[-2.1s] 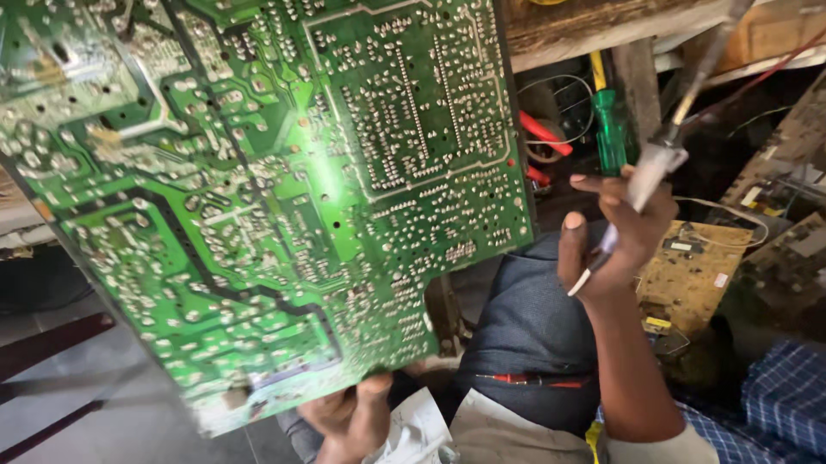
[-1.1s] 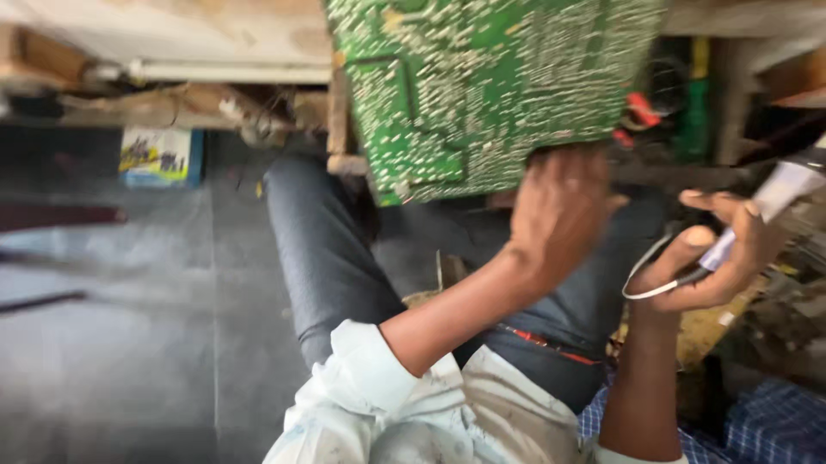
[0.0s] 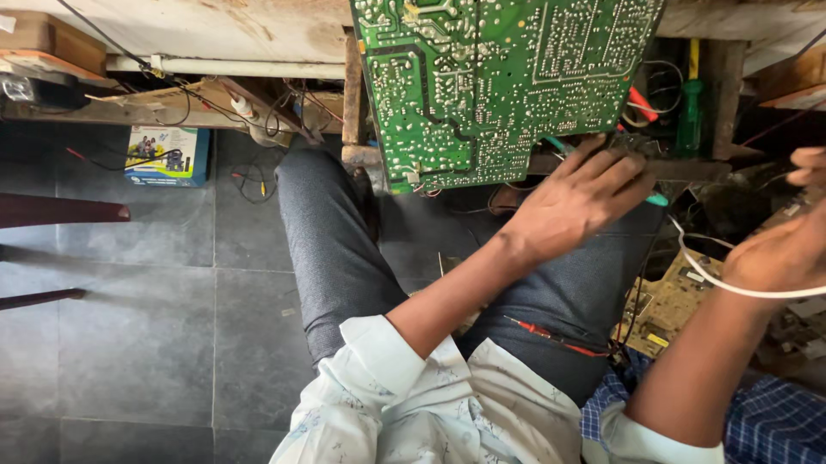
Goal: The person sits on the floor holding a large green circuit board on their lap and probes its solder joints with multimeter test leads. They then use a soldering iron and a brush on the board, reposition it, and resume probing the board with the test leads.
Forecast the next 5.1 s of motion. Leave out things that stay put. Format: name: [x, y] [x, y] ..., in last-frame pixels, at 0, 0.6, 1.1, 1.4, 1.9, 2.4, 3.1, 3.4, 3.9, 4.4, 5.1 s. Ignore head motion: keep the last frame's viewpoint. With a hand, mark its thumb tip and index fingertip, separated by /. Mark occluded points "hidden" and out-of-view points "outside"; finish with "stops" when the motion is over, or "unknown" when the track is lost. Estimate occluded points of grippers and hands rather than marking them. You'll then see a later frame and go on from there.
soldering iron with pale lilac handle: hidden hidden hidden [655, 235] [543, 234] [515, 227] [507, 219] [509, 219] [512, 218] [517, 214] [534, 196]
green toothbrush: [604, 170] [703, 155] [647, 230] [530, 276] [478, 292] [388, 242] [386, 231] [386, 229] [384, 223] [390, 221] [409, 204]
left hand: [613, 200]/[653, 170] [670, 170]/[721, 141] [626, 270]/[671, 247] [502, 288]/[507, 275] [455, 297]/[464, 291] [375, 257]/[384, 253] [372, 247]/[382, 241] [371, 244]/[381, 240] [369, 236]/[380, 236] [376, 233]/[386, 231] [402, 224]/[400, 223]
right hand: outside/[811, 152] [823, 238]/[805, 210] [759, 299]/[779, 282] [617, 271]/[645, 260] [526, 268]/[539, 248] [508, 253]/[522, 226] [507, 239]/[504, 218] [509, 238]/[500, 218] [521, 244]/[505, 224] [525, 247]/[507, 222] [549, 230]/[535, 190]

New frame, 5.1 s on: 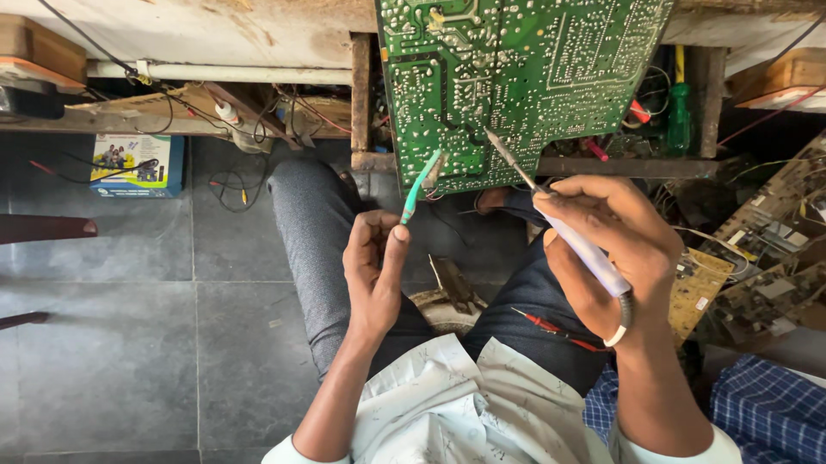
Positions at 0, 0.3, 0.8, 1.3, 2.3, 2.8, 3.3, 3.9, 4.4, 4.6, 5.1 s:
soldering iron with pale lilac handle: [543, 197] [544, 199] [538, 201] [537, 198] [707, 127] [735, 48] [650, 159] [521, 208] [520, 209] [517, 209] [513, 210]
green toothbrush: [409, 209] [414, 205] [420, 184] [420, 158] [346, 163] [353, 180] [354, 178] [357, 181] [385, 178] [395, 171] [404, 166]
left hand: [403, 229]/[400, 228] [410, 224]/[403, 224] [413, 201]/[405, 198] [410, 171]/[396, 175] [335, 184]/[329, 192] [354, 197]/[353, 196] [355, 194]/[356, 195] [358, 198]/[357, 195] [382, 190]/[375, 183] [388, 184]/[381, 175] [395, 180]/[385, 170]
right hand: [558, 230]/[545, 191] [558, 233]/[546, 195] [553, 234]/[542, 199] [554, 232]/[542, 195] [666, 137]/[679, 123] [731, 75]/[745, 39] [643, 196]/[663, 172] [523, 236]/[534, 207] [520, 237]/[532, 210] [518, 236]/[530, 210] [515, 239]/[524, 209]

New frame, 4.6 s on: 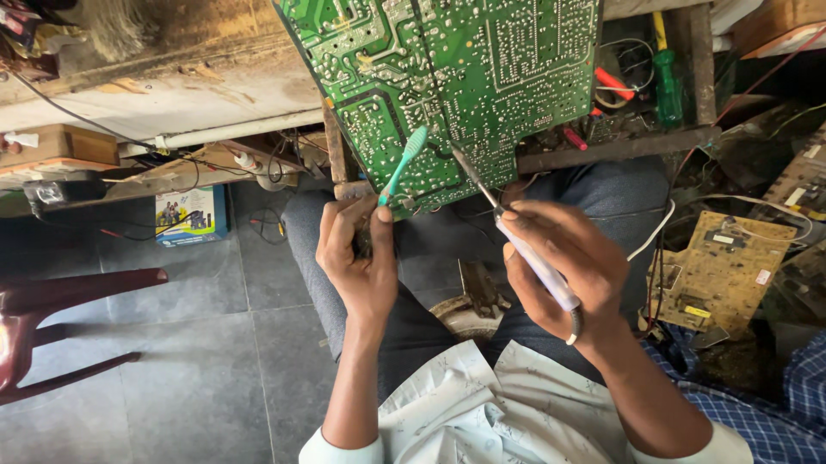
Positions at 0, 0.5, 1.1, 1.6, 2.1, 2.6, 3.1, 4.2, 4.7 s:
soldering iron with pale lilac handle: [503, 214] [500, 215] [595, 204] [576, 192] [576, 155] [582, 150] [579, 143] [587, 149] [595, 113]
green toothbrush: [387, 193] [394, 188] [428, 190] [312, 186] [361, 179] [367, 177] [364, 179] [380, 182] [372, 181]
left hand: [382, 207]/[375, 199] [388, 202]/[377, 194] [403, 203]/[399, 214] [348, 195]/[337, 197] [392, 190]/[385, 185] [395, 189]/[389, 185] [395, 189]/[388, 186] [409, 193]/[402, 186] [402, 191]/[396, 185]
right hand: [511, 239]/[512, 213] [510, 243]/[507, 213] [589, 230]/[610, 203] [598, 216]/[591, 180] [602, 154]/[589, 138] [601, 153]/[597, 135] [610, 140]/[595, 132] [601, 153]/[603, 143] [624, 98]/[607, 97]

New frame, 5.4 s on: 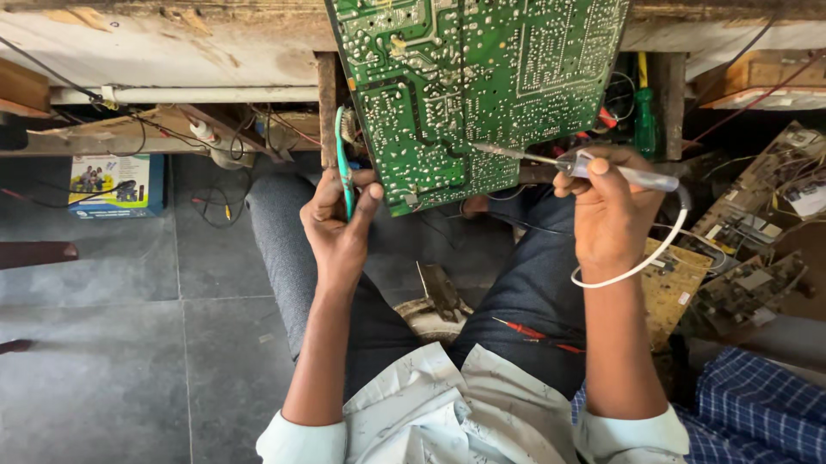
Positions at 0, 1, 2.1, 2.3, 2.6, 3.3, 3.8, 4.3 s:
soldering iron with pale lilac handle: [574, 164] [567, 171] [585, 165] [584, 164] [584, 156] [588, 159] [574, 156] [595, 139]
green toothbrush: [345, 178] [349, 176] [354, 175] [355, 177] [355, 176] [362, 180] [364, 180] [369, 181]
left hand: [378, 188]/[373, 182] [381, 188]/[377, 182] [385, 189]/[381, 182] [386, 189]/[381, 183] [387, 190]/[382, 183] [393, 194]/[387, 185] stops
right hand: [599, 162]/[592, 155] [591, 170]/[584, 162] [608, 161]/[604, 153] [607, 162]/[605, 154] [611, 152]/[603, 147] [610, 162]/[612, 157] [598, 152]/[600, 150] [610, 138]/[615, 129]

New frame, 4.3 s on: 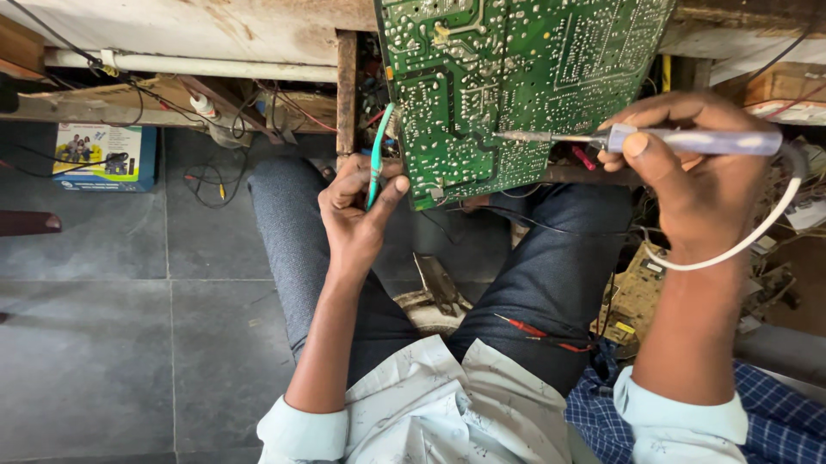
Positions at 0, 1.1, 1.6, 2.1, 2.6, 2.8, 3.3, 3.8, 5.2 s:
soldering iron with pale lilac handle: [614, 139] [591, 159] [547, 179] [566, 184] [530, 201] [529, 204] [535, 218] [528, 219] [502, 227]
green toothbrush: [376, 168] [364, 172] [357, 170] [353, 170] [351, 171] [349, 171] [350, 170] [349, 170] [340, 171]
left hand: [403, 183]/[399, 172] [395, 184]/[391, 177] [390, 183]/[385, 177] [387, 184]/[383, 175] [384, 183]/[380, 176] [384, 185]/[380, 176] [385, 183]/[381, 175] [385, 182]/[381, 175] [377, 184]/[370, 175]
right hand: [631, 139]/[634, 130] [616, 158]/[612, 151] [577, 175]/[569, 171] [592, 186]/[591, 180] [551, 202]/[542, 199] [554, 210]/[547, 204] [535, 232]/[555, 219] [528, 230]/[547, 219] [486, 251]/[487, 250]

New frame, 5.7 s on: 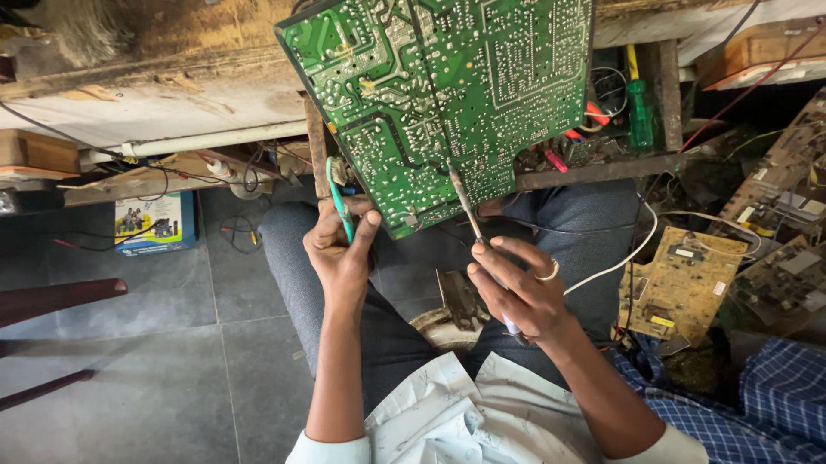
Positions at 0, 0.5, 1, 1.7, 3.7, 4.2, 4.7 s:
large green circuit board: [452, 85] [452, 85] [452, 85] [452, 85] [452, 85] [452, 85] [442, 144]
soldering iron with pale lilac handle: [484, 250] [501, 244] [496, 243] [495, 240] [561, 212] hidden hidden
green toothbrush: [341, 209] [342, 209] [343, 209] [343, 208] [291, 208] [286, 181] [293, 203]
left hand: [377, 214]/[371, 208] [378, 214]/[372, 208] [380, 214]/[372, 207] [379, 215]/[374, 207] [331, 220]/[322, 210] [288, 200]/[272, 188] [314, 172]/[301, 161]
right hand: [473, 267]/[474, 270] [491, 263]/[485, 267] [489, 261]/[484, 266] [490, 260]/[485, 264] [559, 230]/[568, 232] unknown

